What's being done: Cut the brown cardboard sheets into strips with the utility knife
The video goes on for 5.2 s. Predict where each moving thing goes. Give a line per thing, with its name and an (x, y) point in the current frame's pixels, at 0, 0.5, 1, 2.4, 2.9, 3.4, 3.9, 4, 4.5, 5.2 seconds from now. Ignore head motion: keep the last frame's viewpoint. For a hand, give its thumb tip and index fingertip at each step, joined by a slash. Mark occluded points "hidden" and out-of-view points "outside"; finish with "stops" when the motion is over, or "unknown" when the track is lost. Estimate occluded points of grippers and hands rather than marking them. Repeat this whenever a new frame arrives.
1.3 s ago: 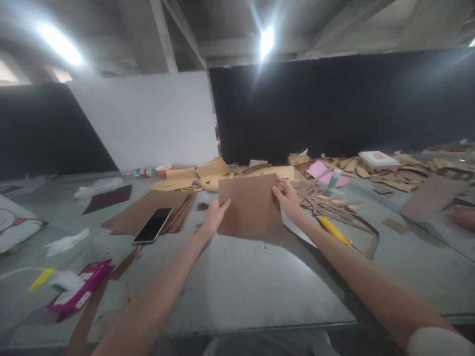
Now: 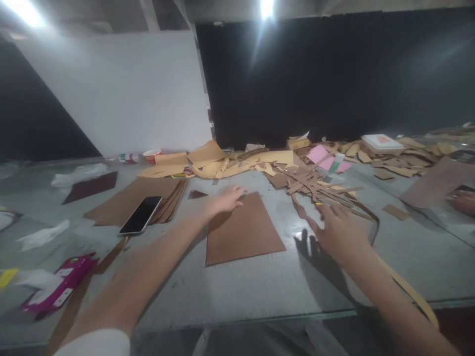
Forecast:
yellow utility knife: (321, 208) (318, 210) (280, 225) (269, 225) (270, 226) (271, 230) (274, 234) (274, 235) (278, 243) (284, 263)
left hand: (241, 205)/(247, 196) (243, 207)/(259, 206) (253, 207)/(260, 207) (257, 208)/(265, 205) stops
right hand: (307, 220)/(311, 212) (323, 216)/(318, 202) (289, 228)/(282, 217) (275, 239)/(271, 219) (278, 243)/(274, 222) (280, 248)/(277, 226) (282, 258)/(277, 234) (283, 258)/(278, 234) (289, 270)/(281, 242) (300, 301)/(285, 261)

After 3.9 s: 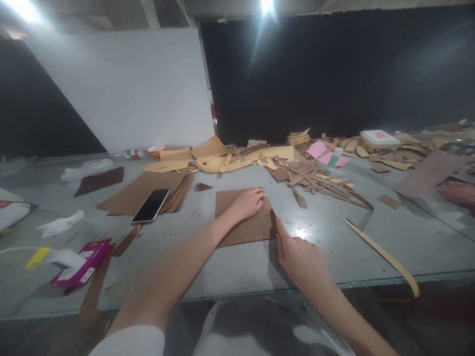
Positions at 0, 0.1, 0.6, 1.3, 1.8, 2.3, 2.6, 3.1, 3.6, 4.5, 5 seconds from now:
yellow utility knife: (276, 220) (277, 220) (280, 227) (286, 245) (290, 253) (314, 225) (320, 218) (320, 218) (320, 218) (320, 218) (316, 216)
thin brown cardboard strip: hidden hidden hidden hidden hidden hidden (279, 224) (280, 224) (278, 217) (299, 166) hidden
left hand: (260, 200)/(267, 197) (260, 200)/(267, 197) (260, 200)/(267, 197) (260, 200)/(268, 198) (260, 200)/(268, 198) (259, 200)/(267, 197) (260, 200)/(268, 198) (260, 200)/(268, 197) (261, 201)/(268, 198) (269, 208)/(267, 199) (268, 208)/(268, 197)
right hand: (284, 242)/(279, 222) (284, 243)/(279, 222) (290, 253)/(283, 228) (300, 279)/(286, 244) (311, 300)/(293, 255) (321, 241)/(315, 222) (288, 234)/(280, 221) (289, 226)/(279, 222) (282, 214)/(281, 218) (306, 171)/(305, 172) (274, 201)/(276, 207)

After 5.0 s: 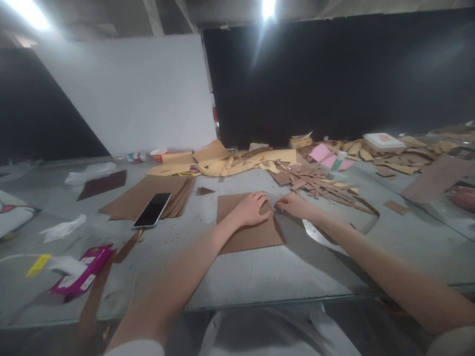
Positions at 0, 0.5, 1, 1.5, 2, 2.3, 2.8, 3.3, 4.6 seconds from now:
yellow utility knife: (321, 222) (317, 219) (290, 218) (278, 214) (276, 216) (278, 219) (283, 228) (300, 207) hidden
left hand: (271, 213)/(271, 201) (271, 211)/(268, 195) (269, 210)/(268, 195) (269, 209)/(271, 200) (269, 209)/(271, 199) (269, 210)/(271, 199) (269, 209)/(270, 199) (269, 209)/(269, 197) (256, 203)/(264, 192)
right hand: (276, 205)/(279, 212) (312, 221)/(322, 208) (299, 230)/(294, 218) (283, 231)/(280, 215) (284, 239)/(278, 218) (284, 242)/(279, 222) (292, 251)/(286, 229) (288, 222)/(280, 212) (274, 210)/(268, 203)

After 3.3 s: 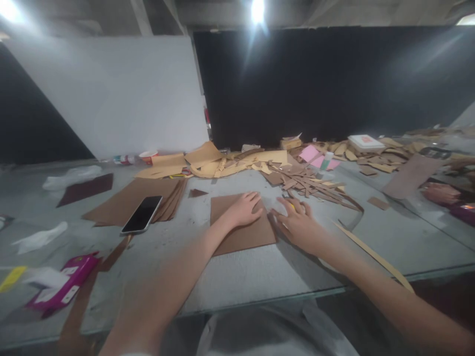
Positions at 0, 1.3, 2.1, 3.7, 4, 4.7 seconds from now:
large brown cardboard sheet: (127, 201) (127, 201) (127, 201) (129, 197) (121, 140) (222, 239)
black smartphone: (142, 215) (142, 215) (142, 215) (142, 215) (139, 211) (132, 215)
left hand: (263, 210)/(263, 198) (250, 204)/(257, 193) (247, 206)/(256, 193) (134, 173)/(135, 171) (117, 140)/(128, 144) unknown
right hand: (281, 222)/(273, 212) (267, 211)/(261, 204) (268, 214)/(263, 205) (273, 206)/(272, 207) (272, 205)/(270, 207) (272, 202)/(273, 201)

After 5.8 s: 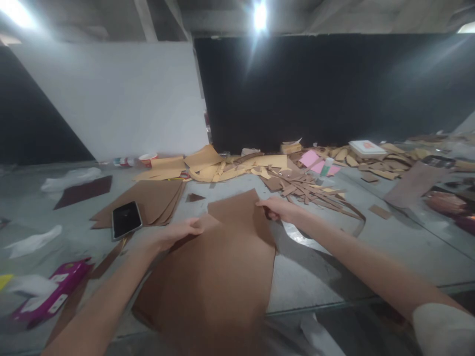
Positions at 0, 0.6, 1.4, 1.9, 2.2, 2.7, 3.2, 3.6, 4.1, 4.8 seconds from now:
trimmed brown cardboard sheet: (239, 212) (238, 210) (241, 210) (257, 191) (261, 189) (248, 226) (235, 214) (235, 214) (236, 216) (236, 219)
large brown cardboard sheet: (208, 282) (208, 282) (207, 283) (199, 280) (234, 233) (250, 215) (247, 199) (248, 200) (249, 203) (250, 205)
left hand: (207, 235)/(213, 228) (207, 234)/(211, 229) (206, 234)/(210, 230) (198, 227)/(202, 225) (211, 204)/(212, 200) (232, 206)/(228, 199) (216, 198)/(213, 191) (214, 197)/(210, 190) (217, 200)/(213, 194) (218, 201)/(214, 194)
right hand: (255, 205)/(263, 208) (256, 204)/(257, 205) (252, 214)/(252, 213) (273, 183)/(274, 184) (274, 184)/(274, 184) (262, 210)/(259, 211) (268, 198)/(267, 192) (267, 200)/(265, 199) (268, 199)/(271, 199) (265, 201)/(265, 200)

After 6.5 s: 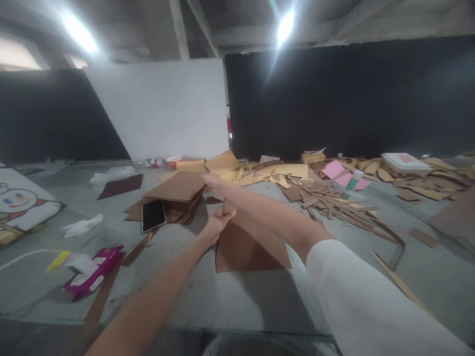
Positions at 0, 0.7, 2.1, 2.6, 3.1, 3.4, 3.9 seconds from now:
large brown cardboard sheet: (250, 242) (268, 229) (255, 210) (261, 216) (255, 218) (261, 226) (270, 233)
left hand: (239, 211)/(237, 209) (255, 205)/(252, 203) (234, 199)/(231, 196) (245, 205)/(241, 202) (246, 202)/(242, 198) (254, 207)/(249, 200) (264, 213)/(260, 201)
right hand: (198, 175)/(199, 179) (286, 206)/(297, 214) (291, 210)/(287, 212) (285, 220)/(276, 203) (284, 243)/(258, 226) (276, 231)/(271, 211) (277, 229)/(274, 204)

